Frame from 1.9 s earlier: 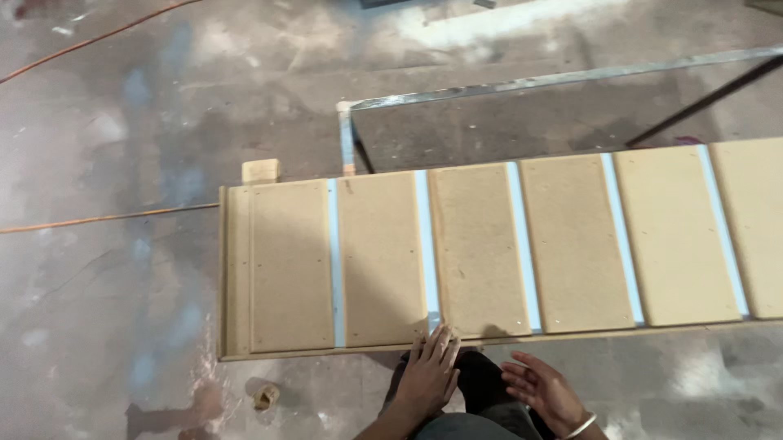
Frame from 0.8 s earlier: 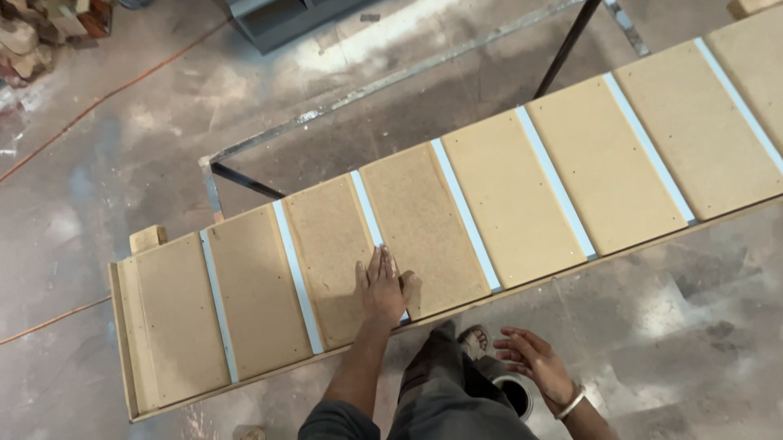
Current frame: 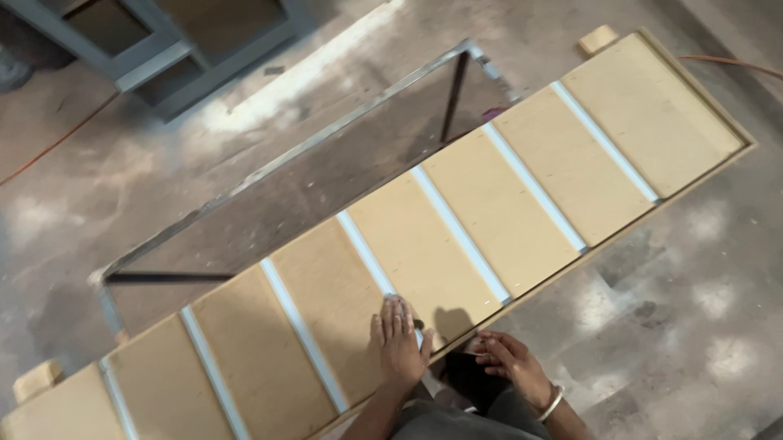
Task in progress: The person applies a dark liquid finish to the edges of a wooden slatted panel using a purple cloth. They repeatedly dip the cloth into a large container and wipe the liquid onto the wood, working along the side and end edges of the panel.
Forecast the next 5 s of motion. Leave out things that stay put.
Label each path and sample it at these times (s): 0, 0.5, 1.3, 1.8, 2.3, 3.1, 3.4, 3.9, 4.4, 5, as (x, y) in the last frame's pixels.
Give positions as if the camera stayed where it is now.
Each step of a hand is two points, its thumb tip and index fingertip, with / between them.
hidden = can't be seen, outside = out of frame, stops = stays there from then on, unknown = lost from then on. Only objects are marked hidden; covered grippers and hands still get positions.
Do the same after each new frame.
left hand: (430, 329)/(402, 300) (514, 255)/(483, 234) (701, 149)/(667, 130) (683, 89)/(643, 86) (685, 67)/(653, 67) (635, 34)/(607, 53) (620, 39)/(610, 64) (553, 71)/(562, 95) (393, 24)/(385, 37) outside
right hand: (493, 339)/(480, 335) (660, 291)/(637, 288) outside outside/(768, 108) outside/(728, 5) outside outside outside outside outside

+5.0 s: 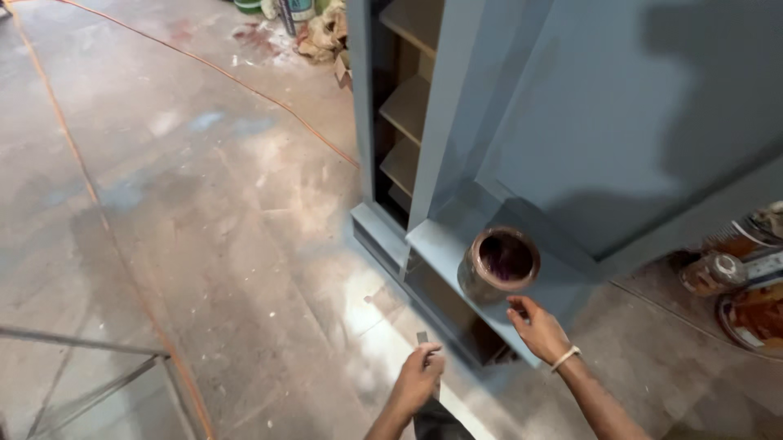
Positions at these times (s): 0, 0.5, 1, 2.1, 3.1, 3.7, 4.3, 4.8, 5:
large brown metal can: (498, 265) (502, 255) (468, 279) (295, 411) (30, 406) outside outside outside outside
purple cloth: hidden hidden (447, 291) hidden (116, 402) hidden hidden hidden hidden
left hand: (442, 354)/(440, 340) (485, 250)/(456, 247) (447, 292)/(420, 273) outside outside outside outside outside outside
right hand: (509, 311)/(511, 298) (485, 275)/(484, 273) (446, 280)/(443, 286) (300, 431)/(302, 419) (98, 416)/(110, 401) outside outside outside outside

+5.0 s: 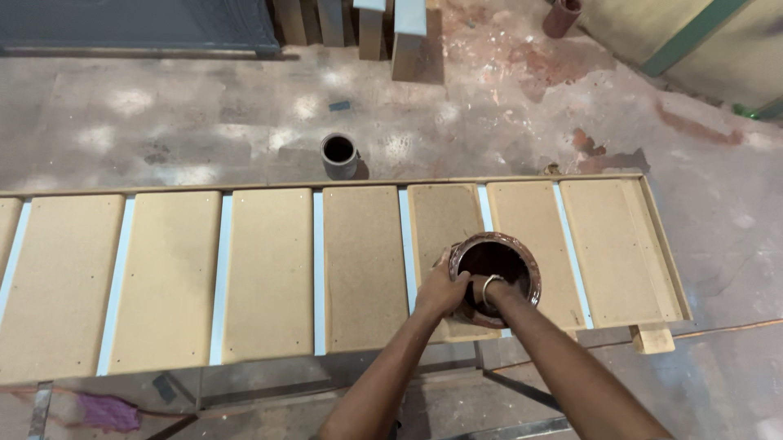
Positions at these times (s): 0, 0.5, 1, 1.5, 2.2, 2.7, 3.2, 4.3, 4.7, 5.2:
purple cloth: hidden (473, 281) hidden hidden (469, 280) (498, 279) (500, 272) (491, 261) (473, 266) (471, 265)
left hand: (462, 273)/(444, 244) (422, 288)/(423, 284) (437, 317)/(441, 313) (458, 334)/(461, 333) (461, 343)/(459, 334) (475, 334)/(473, 324) (453, 336)/(452, 326) (458, 280)/(448, 265) (455, 288)/(443, 272) (449, 297)/(442, 289)
right hand: (471, 301)/(472, 303) (478, 271)/(469, 268) (460, 287)/(466, 284) (454, 271)/(457, 272) (465, 276)/(462, 275) (489, 266)/(482, 258) (507, 251)/(496, 254) (484, 273)/(479, 261) (482, 281)/(469, 261) (460, 282)/(473, 265)

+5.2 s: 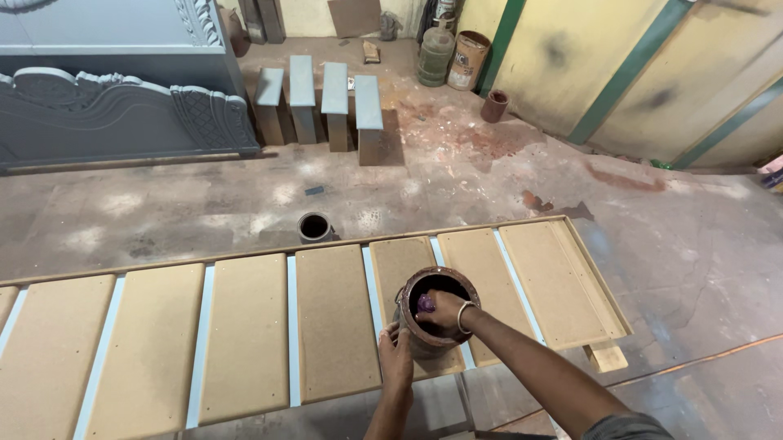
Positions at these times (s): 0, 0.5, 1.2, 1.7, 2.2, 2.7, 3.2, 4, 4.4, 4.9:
large brown metal can: (436, 310) (436, 312) (435, 310) (434, 310) (433, 310) (434, 308) (435, 308) (434, 311) (417, 311) (417, 311)
purple cloth: (426, 303) (434, 302) (446, 301) (444, 303) (438, 304) (449, 302) (451, 300) (441, 307) (460, 309) (607, 371)
left hand: (404, 328)/(400, 324) (406, 334)/(398, 327) (413, 342)/(406, 332) (412, 344)/(404, 333) (414, 352)/(407, 341) (410, 357)/(406, 347) (410, 358)/(407, 347) (416, 366)/(415, 358) (429, 385)/(430, 377) (562, 379)/(557, 376)
right hand: (418, 318)/(429, 303) (428, 311)/(433, 314) (448, 297)/(431, 288) (437, 308)/(434, 301) (439, 309)/(441, 302) (450, 290)/(445, 290) (452, 281)/(438, 286) (444, 308)/(439, 301) (470, 296)/(451, 292) (617, 369)/(605, 357)

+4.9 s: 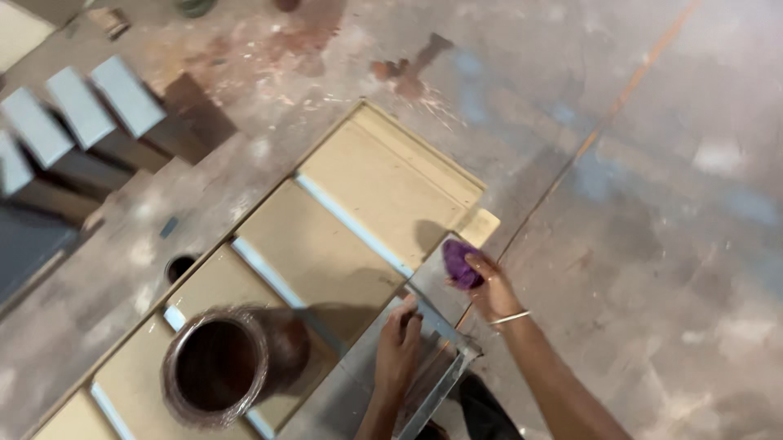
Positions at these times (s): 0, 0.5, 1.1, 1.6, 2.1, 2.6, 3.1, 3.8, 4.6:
purple cloth: (461, 263) (464, 225) (460, 232) (489, 196) (459, 238) (475, 237) (476, 241) (434, 265) (227, 383)
left hand: (414, 317)/(415, 310) (448, 197)/(449, 182) (447, 198)/(445, 175) (448, 199)/(442, 179) (449, 197)/(445, 178) (449, 197)/(445, 176) (448, 198)/(445, 178) (384, 322)/(383, 299) (315, 436)/(306, 414)
right hand: (467, 256)/(456, 247) (466, 234)/(471, 213) (457, 242)/(464, 222) (487, 203)/(501, 184) (460, 245)/(465, 222) (486, 257)/(476, 236) (483, 262)/(479, 235) (452, 261)/(437, 256) (223, 386)/(216, 367)

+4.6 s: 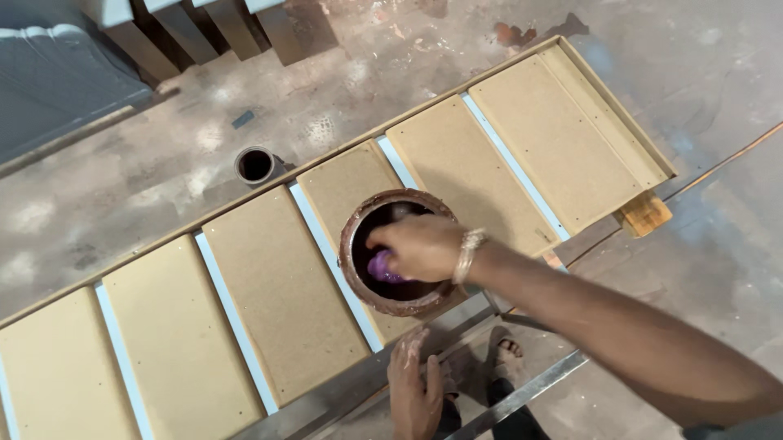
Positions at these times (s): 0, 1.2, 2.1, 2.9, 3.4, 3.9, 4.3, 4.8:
purple cloth: (384, 265) (572, 252) (594, 234) (651, 205) (584, 259) (558, 264) (559, 263) (537, 273)
left hand: (432, 357)/(423, 332) (559, 216)/(569, 203) (551, 215)/(558, 194) (551, 217)/(555, 198) (557, 215)/(558, 194) (504, 320)/(510, 293) (500, 327)/(508, 301) (496, 334)/(496, 306)
right hand: (385, 266)/(371, 246) (576, 258)/(574, 246) (581, 244)/(613, 221) (643, 213)/(673, 192) (580, 266)/(603, 247) (563, 274)/(572, 254) (570, 264)/(567, 249) (529, 287)/(551, 268)

